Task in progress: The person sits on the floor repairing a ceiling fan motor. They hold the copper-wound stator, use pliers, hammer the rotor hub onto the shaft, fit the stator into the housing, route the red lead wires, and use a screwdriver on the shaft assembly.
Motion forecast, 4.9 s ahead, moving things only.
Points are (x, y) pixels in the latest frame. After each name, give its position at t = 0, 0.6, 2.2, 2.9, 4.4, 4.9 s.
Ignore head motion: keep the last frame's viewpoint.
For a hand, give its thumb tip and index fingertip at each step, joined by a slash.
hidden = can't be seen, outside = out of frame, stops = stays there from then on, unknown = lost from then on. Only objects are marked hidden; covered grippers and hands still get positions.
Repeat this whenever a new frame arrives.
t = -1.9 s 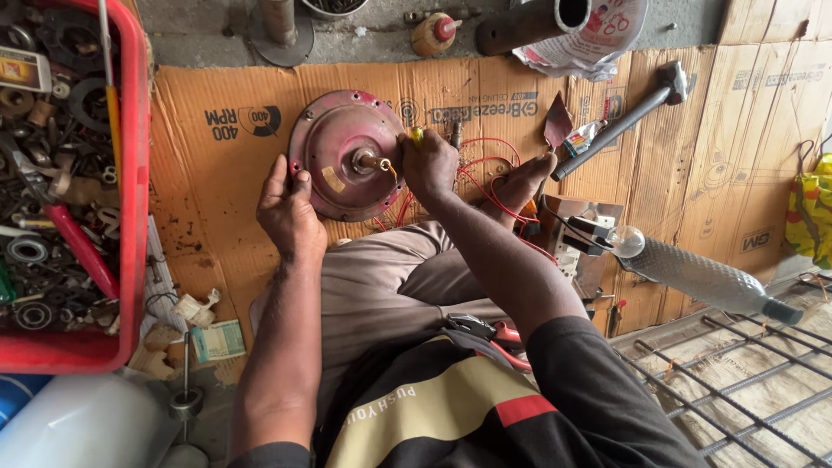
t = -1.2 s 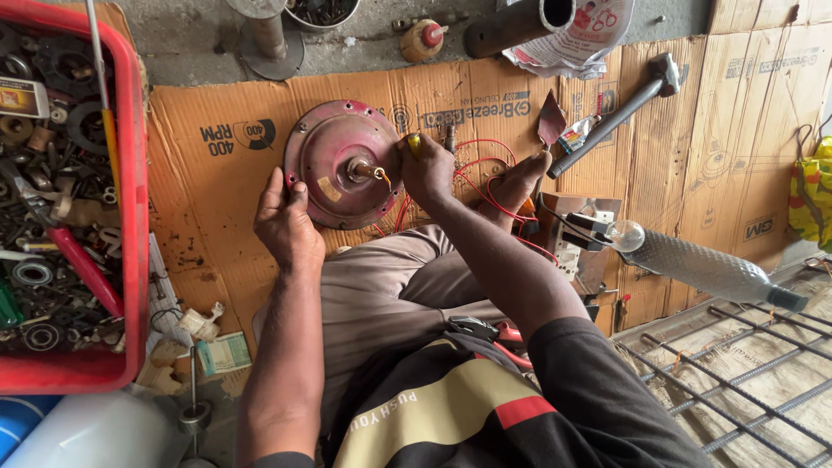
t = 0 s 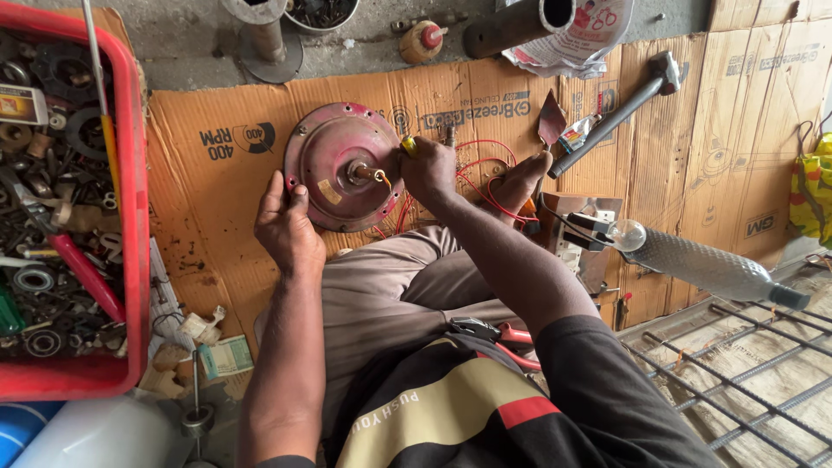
round pink fan motor housing: (346, 166) (346, 166) (368, 142) (351, 162) (313, 156) (290, 143)
small yellow-handled screwdriver: (407, 144) (408, 140) (424, 126) (486, 141) (462, 142) (462, 142)
long yellow screwdriver with green handle: (9, 311) (9, 311) (9, 311) hidden (501, 208) (483, 219)
left hand: (302, 187)/(278, 167) (302, 185)/(278, 166) (315, 157)/(294, 140) unknown
right hand: (396, 145)/(404, 148) (390, 132)/(407, 144) (406, 124)/(418, 121) (465, 138)/(476, 133) (568, 301)/(553, 279) (536, 286)/(533, 262)

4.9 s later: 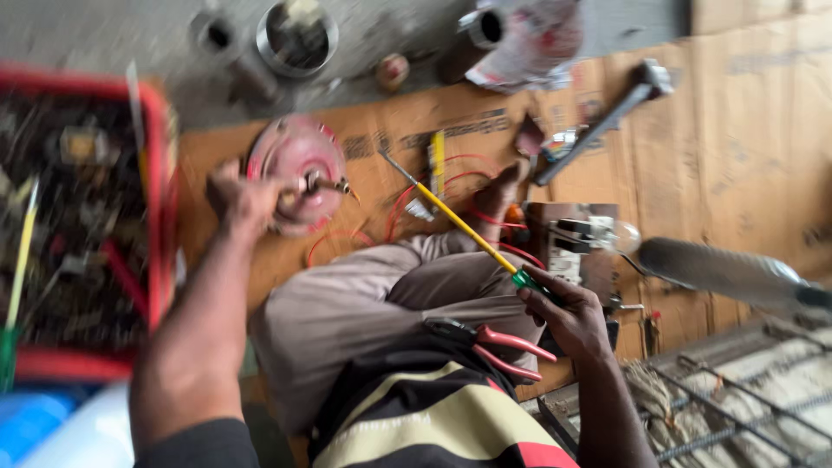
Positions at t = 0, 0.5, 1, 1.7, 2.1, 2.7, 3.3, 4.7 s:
round pink fan motor housing: (295, 174) (243, 167) (233, 176) (246, 167) (248, 165) (250, 163) stops
long yellow screwdriver with green handle: (471, 231) (386, 245) (379, 240) (378, 235) (386, 229) stops
left hand: (294, 181)/(259, 175) (217, 147)/(190, 138) (219, 183)/(161, 146) (218, 163)/(174, 121) (222, 158)/(185, 120) (214, 146)/(190, 115) (220, 152)/(191, 117) (218, 148)/(196, 120)
right hand: (525, 295)/(523, 272) (440, 284)/(436, 269) (434, 282)/(429, 268) (436, 269)/(433, 265) (430, 264)/(436, 261) (432, 252)/(441, 265) (429, 273)/(429, 252) (426, 262)/(433, 254)

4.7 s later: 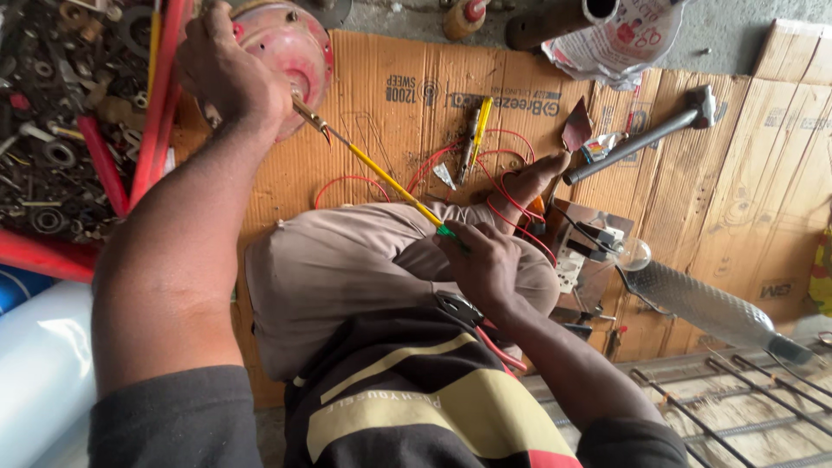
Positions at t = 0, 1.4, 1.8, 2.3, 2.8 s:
left hand: (242, 42)/(224, 0) (236, 50)/outside (234, 27)/(230, 1) (237, 29)/outside (231, 40)/(218, 7)
right hand: (444, 233)/(451, 226) (441, 247)/(444, 226) (441, 239)/(434, 243) (453, 234)/(453, 207) (450, 249)/(454, 228)

